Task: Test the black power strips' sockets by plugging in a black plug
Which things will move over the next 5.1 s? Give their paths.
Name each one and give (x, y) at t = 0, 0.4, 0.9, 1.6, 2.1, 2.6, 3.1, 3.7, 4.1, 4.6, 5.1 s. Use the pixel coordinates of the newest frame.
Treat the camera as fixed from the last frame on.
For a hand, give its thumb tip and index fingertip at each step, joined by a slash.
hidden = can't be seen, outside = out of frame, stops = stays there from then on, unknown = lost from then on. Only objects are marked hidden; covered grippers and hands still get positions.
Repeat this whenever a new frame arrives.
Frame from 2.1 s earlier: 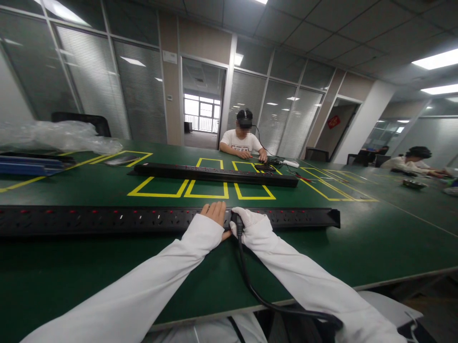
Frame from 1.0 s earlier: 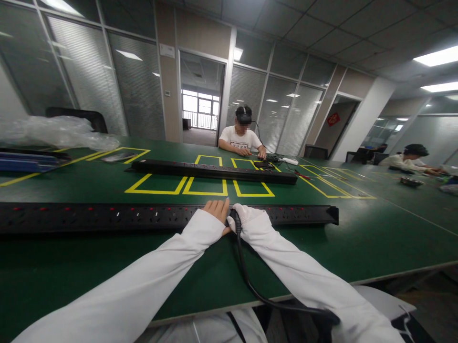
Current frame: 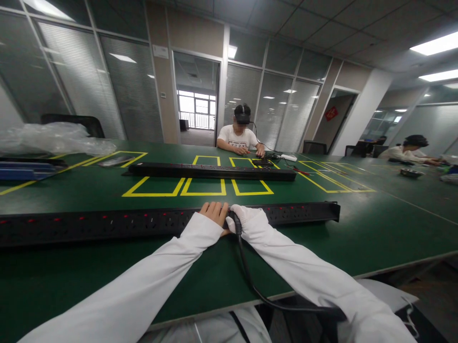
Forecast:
black plug with cable: (236, 221) (236, 222) (238, 219) (227, 226) (222, 224) (255, 202) (248, 213) (234, 227) stops
left hand: (231, 226)/(226, 203) (232, 225)/(227, 203) (233, 225)/(228, 202) (224, 234)/(217, 208) (218, 237)/(215, 205) (217, 238)/(213, 210) (228, 234)/(215, 212) (225, 232)/(220, 209) stops
right hand: (230, 217)/(233, 209) (231, 216)/(233, 208) (230, 215)/(233, 206) (220, 221)/(220, 214) (214, 220)/(217, 212) (251, 192)/(245, 200) (240, 207)/(237, 206) (231, 223)/(232, 212) (231, 226)/(235, 212) (233, 226)/(231, 210) (231, 229)/(231, 212)

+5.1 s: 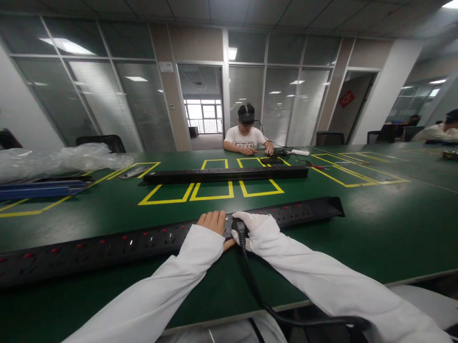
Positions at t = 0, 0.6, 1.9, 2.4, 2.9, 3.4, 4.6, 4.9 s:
left hand: (232, 236)/(224, 213) (232, 237)/(232, 210) (232, 237)/(232, 209) (233, 239)/(232, 209) (235, 245)/(232, 209) (232, 237)/(232, 209) stops

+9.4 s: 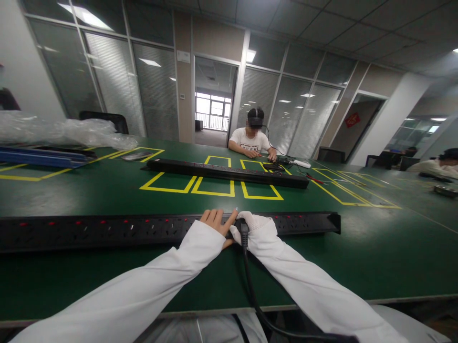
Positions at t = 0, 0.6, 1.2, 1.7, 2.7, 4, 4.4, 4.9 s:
black plug with cable: (243, 230) (260, 217) (265, 217) (258, 226) stops
left hand: (231, 237)/(236, 209) (235, 236)/(236, 209) (248, 236)/(238, 214) (253, 237)/(247, 206) (250, 234)/(243, 209) (248, 236)/(249, 208) stops
right hand: (235, 226)/(239, 216) (252, 211)/(252, 209) (258, 213)/(257, 211) (250, 220)/(252, 216) (247, 224)/(254, 217) stops

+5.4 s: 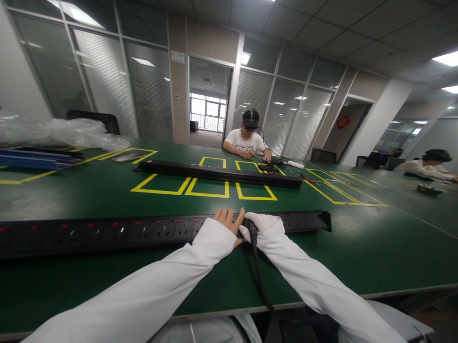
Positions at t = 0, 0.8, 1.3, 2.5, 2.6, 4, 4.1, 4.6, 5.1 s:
black plug with cable: (252, 230) (252, 229) (252, 229) (252, 230) (252, 230) (252, 230) (252, 229) (253, 227) (275, 215)
right hand: (242, 227)/(245, 216) (242, 227)/(245, 215) (242, 228)/(246, 216) (242, 227)/(246, 216) (242, 227)/(246, 215) (242, 227)/(245, 216) (242, 226)/(245, 215) (243, 224)/(246, 215) (268, 206)/(265, 204)

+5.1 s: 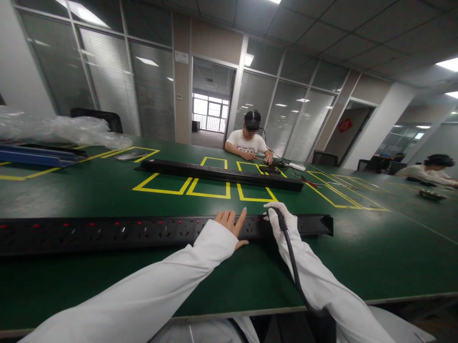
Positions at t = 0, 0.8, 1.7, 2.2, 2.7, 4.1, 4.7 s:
black plug with cable: (277, 217) (275, 223) (273, 225) (266, 229) stops
left hand: (246, 239)/(245, 207) (265, 242)/(254, 216) (261, 240)/(254, 215) (258, 238)/(254, 213) (258, 237)/(255, 211) stops
right hand: (270, 208)/(267, 205) (268, 218)/(267, 212) (266, 220)/(265, 214) (259, 224)/(259, 214) (259, 225)/(259, 211) (259, 228)/(260, 215) (259, 228)/(260, 215)

